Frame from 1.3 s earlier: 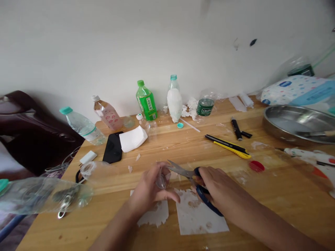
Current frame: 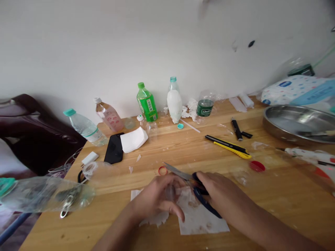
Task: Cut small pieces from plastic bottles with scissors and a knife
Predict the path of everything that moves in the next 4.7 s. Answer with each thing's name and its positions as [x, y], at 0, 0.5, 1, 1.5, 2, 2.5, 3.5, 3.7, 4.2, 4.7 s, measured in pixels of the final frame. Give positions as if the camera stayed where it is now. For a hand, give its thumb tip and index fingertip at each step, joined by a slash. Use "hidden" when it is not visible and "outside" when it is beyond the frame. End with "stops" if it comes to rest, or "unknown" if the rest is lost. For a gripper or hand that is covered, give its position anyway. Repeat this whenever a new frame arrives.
blue-handled scissors: [193, 182] [194, 175] [189, 178] [190, 179] [191, 179] [192, 179] [191, 177] [190, 178] [190, 178] [196, 173]
clear cut-off bottle top: [170, 192] [155, 168] [157, 173] [161, 173] [158, 174] [157, 174] [159, 173] [159, 176] [158, 176] [160, 169]
left hand: [188, 221]/[181, 192] [169, 172]/[154, 158] [170, 172]/[160, 156] [174, 177]/[164, 158] [178, 182]/[160, 163] [175, 184]/[160, 163] [174, 178]/[163, 158] [176, 180]/[165, 159] [176, 183]/[161, 158] [161, 174]/[162, 152]
right hand: [202, 191]/[197, 188] [193, 181]/[196, 177] [191, 186]/[193, 184] [196, 187]/[196, 188] [198, 188]/[198, 188] [200, 188]/[198, 188] [192, 189]/[195, 184] [189, 187]/[194, 186] [191, 185]/[195, 187] [197, 181]/[196, 178]

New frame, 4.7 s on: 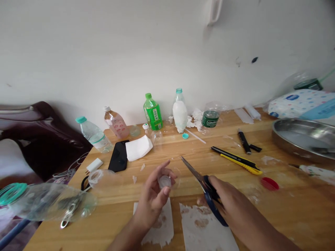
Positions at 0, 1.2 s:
blue-handled scissors: [204, 186] [198, 192]
left hand: [168, 186]/[169, 162] [182, 192]/[169, 168]
right hand: [205, 195]/[203, 192] [194, 200]/[204, 203]

